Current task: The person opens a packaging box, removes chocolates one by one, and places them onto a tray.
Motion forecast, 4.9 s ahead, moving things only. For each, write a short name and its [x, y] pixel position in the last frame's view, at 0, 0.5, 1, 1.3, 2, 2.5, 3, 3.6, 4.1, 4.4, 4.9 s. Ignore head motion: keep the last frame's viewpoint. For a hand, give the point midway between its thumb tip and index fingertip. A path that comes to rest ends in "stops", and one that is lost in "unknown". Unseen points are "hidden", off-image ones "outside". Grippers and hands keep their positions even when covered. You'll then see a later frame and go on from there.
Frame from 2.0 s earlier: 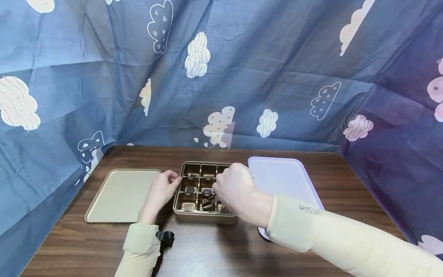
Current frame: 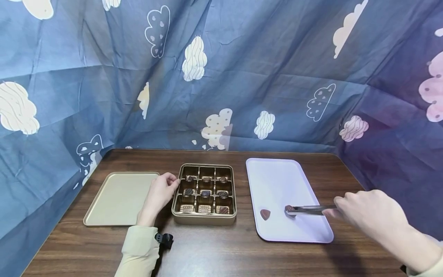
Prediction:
metal tongs: [328, 210] [326, 213] [318, 206] [306, 203] [280, 198] [266, 194] [259, 193] [251, 196] [243, 198] [242, 197] [246, 196]
right hand: [348, 211] [344, 215] [338, 212] [322, 208] [295, 202] [281, 195] [273, 193] [265, 196] [264, 202] [269, 204] [260, 197]

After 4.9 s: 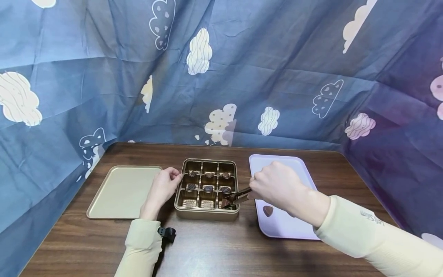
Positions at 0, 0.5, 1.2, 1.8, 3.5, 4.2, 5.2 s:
metal tongs: [251, 193] [250, 193] [245, 194] [251, 189] [357, 208] [353, 214] [344, 199]
square milk chocolate: [226, 203] [225, 203] [225, 204] [225, 199] [313, 202] [313, 212] [312, 213]
right hand: [265, 194] [263, 192] [270, 199] [264, 191] [378, 213] [373, 217] [362, 207]

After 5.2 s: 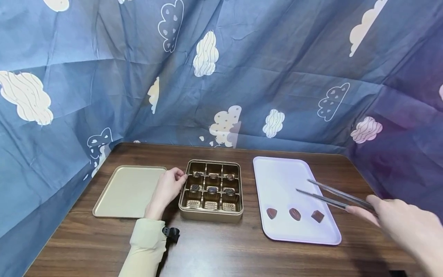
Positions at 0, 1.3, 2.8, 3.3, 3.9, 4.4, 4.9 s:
metal tongs: [350, 203] [249, 178] [208, 179] [207, 179] [214, 175] [224, 163] [264, 161]
square dark chocolate: [195, 188] [195, 188] [195, 188] [194, 189] [196, 186] [199, 175] [228, 168]
right hand: [368, 212] [263, 184] [223, 175] [220, 174] [228, 174] [241, 164] [279, 162]

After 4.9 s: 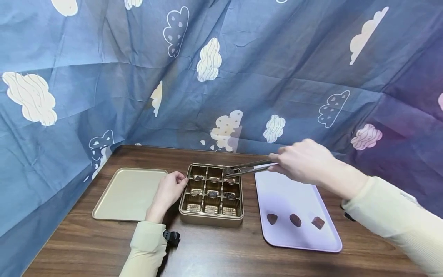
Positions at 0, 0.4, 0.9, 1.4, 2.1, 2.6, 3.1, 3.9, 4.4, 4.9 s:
metal tongs: [265, 165] [297, 180] [316, 194] [313, 204] [311, 203] [311, 200] [288, 194] [252, 196] [240, 188] [224, 185]
square dark chocolate: [229, 172] [255, 180] [273, 186] [272, 195] stops
right hand: [281, 167] [313, 183] [329, 198] [324, 210] [321, 211] [319, 202] [297, 200] [261, 198] [253, 191] [234, 175]

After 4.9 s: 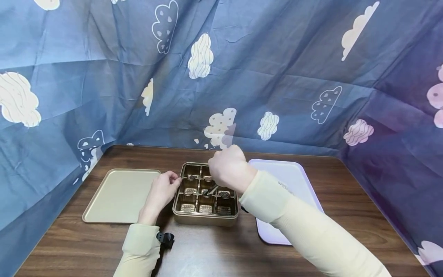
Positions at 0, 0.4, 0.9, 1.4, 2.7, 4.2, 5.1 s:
metal tongs: [217, 184] [215, 185] [216, 182] [221, 173] [306, 184] [303, 180] [269, 177]
heart-shaped dark chocolate: [206, 192] [206, 192] [207, 192] [209, 184] [286, 194] stops
right hand: [228, 174] [220, 177] [223, 173] [232, 165] [316, 182] [310, 185] [279, 183]

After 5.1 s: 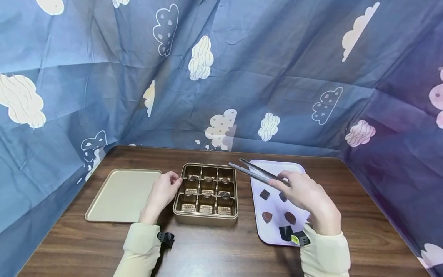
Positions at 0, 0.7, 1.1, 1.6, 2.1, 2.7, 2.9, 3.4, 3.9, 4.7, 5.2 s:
metal tongs: [268, 178] [271, 182] [263, 181] [265, 189] [255, 185] [242, 184] [243, 181] [250, 173] [281, 168] [334, 186] [330, 188]
oval dark chocolate: [224, 195] [224, 195] [224, 195] [224, 195] [224, 195] [226, 196] [226, 193] [227, 187] [251, 179] [303, 194] [302, 196]
right hand: [278, 183] [282, 189] [268, 187] [271, 191] [267, 189] [254, 176] [257, 176] [265, 172] [293, 172] [345, 188] [343, 189]

